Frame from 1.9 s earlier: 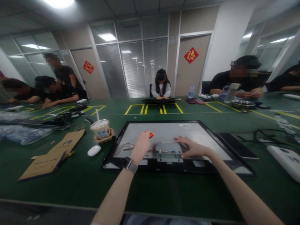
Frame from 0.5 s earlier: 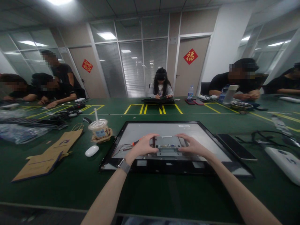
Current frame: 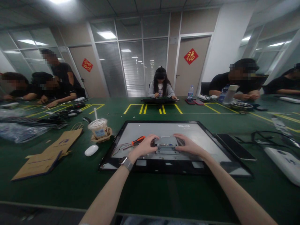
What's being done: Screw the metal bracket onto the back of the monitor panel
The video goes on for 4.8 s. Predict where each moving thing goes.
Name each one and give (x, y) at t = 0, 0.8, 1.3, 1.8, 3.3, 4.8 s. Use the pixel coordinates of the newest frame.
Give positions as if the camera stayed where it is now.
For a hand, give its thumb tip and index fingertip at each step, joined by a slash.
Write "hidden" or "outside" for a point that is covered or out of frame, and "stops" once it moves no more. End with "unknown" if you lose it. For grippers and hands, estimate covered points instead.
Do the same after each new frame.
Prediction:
orange-handled screwdriver: (134, 143) (134, 143) (134, 143) (134, 143) (141, 139) (155, 140)
gray metal bracket: (167, 146) (167, 152) stops
left hand: (156, 149)/(159, 140) (156, 158)/(159, 142) (156, 157)/(161, 143) (156, 157)/(160, 145) (141, 141)/(141, 141) (155, 135)/(152, 126)
right hand: (175, 148)/(172, 137) (179, 156)/(174, 143) (180, 156)/(175, 143) (179, 157)/(174, 144) (176, 157)/(172, 151) (179, 146)/(177, 141)

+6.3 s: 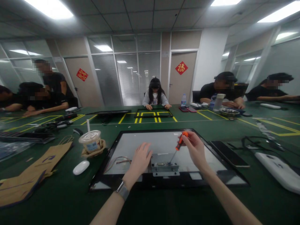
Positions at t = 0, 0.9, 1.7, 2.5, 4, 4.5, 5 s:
orange-handled screwdriver: (178, 147) (179, 150) (176, 153) stops
left hand: (150, 150)/(151, 145) (152, 154)/(153, 153) stops
right hand: (181, 136)/(182, 135) (178, 140)/(181, 139) (175, 144)/(174, 138) (176, 143)/(175, 140) stops

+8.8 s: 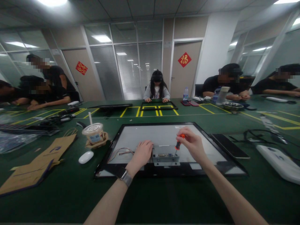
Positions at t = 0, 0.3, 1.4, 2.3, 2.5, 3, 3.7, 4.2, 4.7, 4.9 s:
right hand: (177, 137)/(177, 136) (180, 135)/(173, 133) (181, 133)/(176, 134) (180, 134)/(174, 134) (178, 137)/(175, 134) (180, 134)/(174, 130) (181, 132)/(176, 130) (180, 134)/(174, 131) (181, 133)/(178, 134) (183, 131)/(177, 132)

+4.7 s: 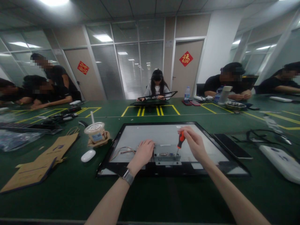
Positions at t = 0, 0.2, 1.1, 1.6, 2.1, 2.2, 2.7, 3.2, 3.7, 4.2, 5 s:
right hand: (183, 132)/(179, 134) (185, 131)/(179, 131) (180, 135)/(179, 132) (182, 133)/(177, 132) (180, 134)/(177, 131) (178, 136)/(179, 133) (183, 132)/(178, 132) (181, 136)/(181, 134) (182, 132)/(178, 130) (185, 130)/(180, 129) (183, 132)/(180, 132)

